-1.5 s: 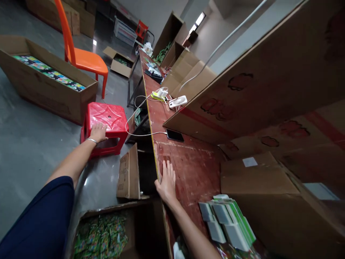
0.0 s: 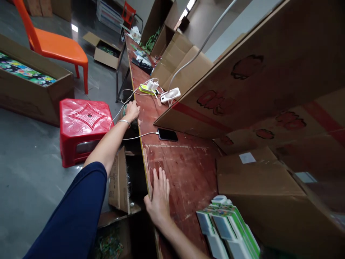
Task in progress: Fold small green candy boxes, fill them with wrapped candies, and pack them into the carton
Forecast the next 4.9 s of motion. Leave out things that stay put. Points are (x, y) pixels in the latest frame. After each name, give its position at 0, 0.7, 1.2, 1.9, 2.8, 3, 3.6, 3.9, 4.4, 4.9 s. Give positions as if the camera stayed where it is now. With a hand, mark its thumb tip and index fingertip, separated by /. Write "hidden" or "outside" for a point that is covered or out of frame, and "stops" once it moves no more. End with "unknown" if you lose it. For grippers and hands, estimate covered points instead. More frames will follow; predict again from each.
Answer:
small white portable fan: (170, 95) (170, 95) (171, 94) (168, 97) stops
thin white fan charging cable: (124, 92) (128, 90) (137, 97) (141, 115) (127, 112) stops
left hand: (139, 106)/(137, 104) (147, 98)/(147, 91) (150, 103)/(150, 103) (140, 115)/(139, 116) (155, 112)/(160, 107) (159, 114)/(162, 110) (161, 114)/(163, 111) (161, 114)/(164, 112) (162, 113)/(164, 112) (157, 109)/(161, 105)

